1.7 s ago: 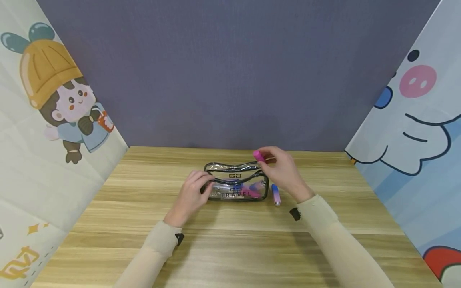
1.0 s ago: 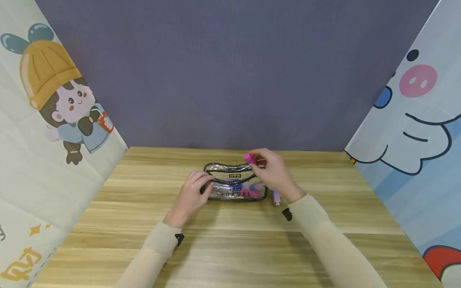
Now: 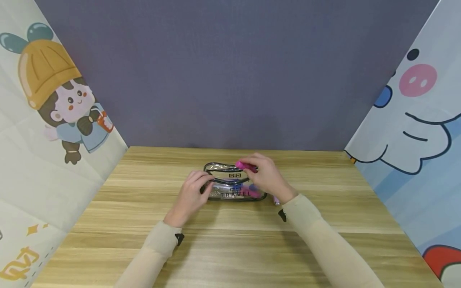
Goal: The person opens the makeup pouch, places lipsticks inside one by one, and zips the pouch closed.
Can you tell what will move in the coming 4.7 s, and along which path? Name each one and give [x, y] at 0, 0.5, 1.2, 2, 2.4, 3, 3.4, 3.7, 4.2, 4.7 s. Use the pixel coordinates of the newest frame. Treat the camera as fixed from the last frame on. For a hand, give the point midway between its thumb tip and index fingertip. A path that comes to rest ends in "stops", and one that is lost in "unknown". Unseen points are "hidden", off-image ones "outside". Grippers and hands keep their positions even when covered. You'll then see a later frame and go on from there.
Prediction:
right hand: [244, 167] [242, 168] [241, 170] [249, 166] [256, 164] [269, 164] [274, 169] [276, 172] [277, 179] [278, 184]

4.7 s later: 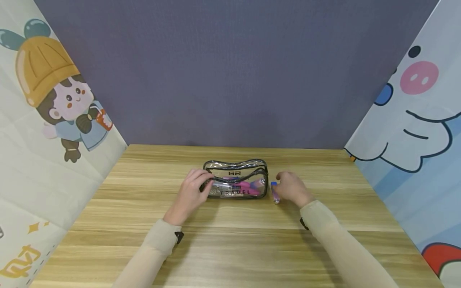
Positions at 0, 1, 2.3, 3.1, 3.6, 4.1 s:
blue-capped lipstick: [275, 192] [276, 191] [277, 189] [278, 180] [279, 174] [278, 170]
right hand: [278, 183] [278, 192] [279, 190] [280, 182] [282, 175] [281, 171]

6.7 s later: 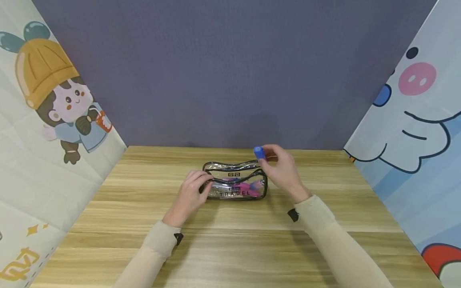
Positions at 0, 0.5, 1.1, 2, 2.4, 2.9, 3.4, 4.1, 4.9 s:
blue-capped lipstick: [261, 155] [255, 156] [248, 159] [241, 167] [238, 170] [238, 171] [240, 184] stops
right hand: [262, 155] [256, 157] [250, 160] [242, 168] [240, 170] [240, 171] [241, 171] [246, 169] [251, 168]

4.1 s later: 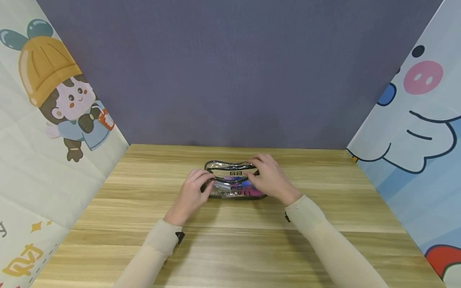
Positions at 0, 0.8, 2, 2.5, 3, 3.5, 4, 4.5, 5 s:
right hand: [248, 168] [253, 167] [272, 172] [273, 180] [273, 183] [271, 185] [272, 185] [272, 184] [272, 188]

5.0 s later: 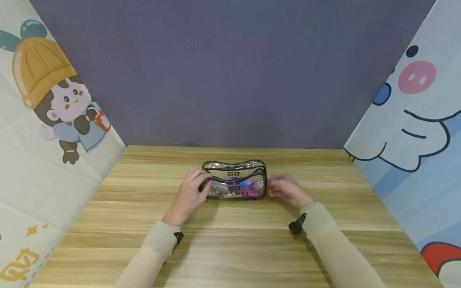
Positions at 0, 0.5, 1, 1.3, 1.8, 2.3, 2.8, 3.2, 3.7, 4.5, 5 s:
right hand: [269, 188] [271, 186] [270, 183] [271, 181] [271, 179] [270, 175] [269, 172] [268, 170] [267, 170] [263, 171] [261, 172]

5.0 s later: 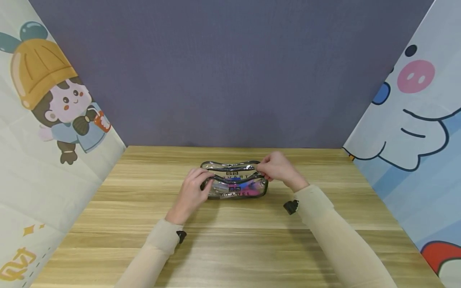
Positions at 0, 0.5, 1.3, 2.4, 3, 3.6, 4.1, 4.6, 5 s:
clear makeup pouch with black trim: [234, 180] [230, 186] [228, 190] [231, 186] stops
right hand: [260, 172] [257, 179] [253, 181] [249, 177] [241, 178] [246, 177] [251, 174] [251, 169] [254, 171]

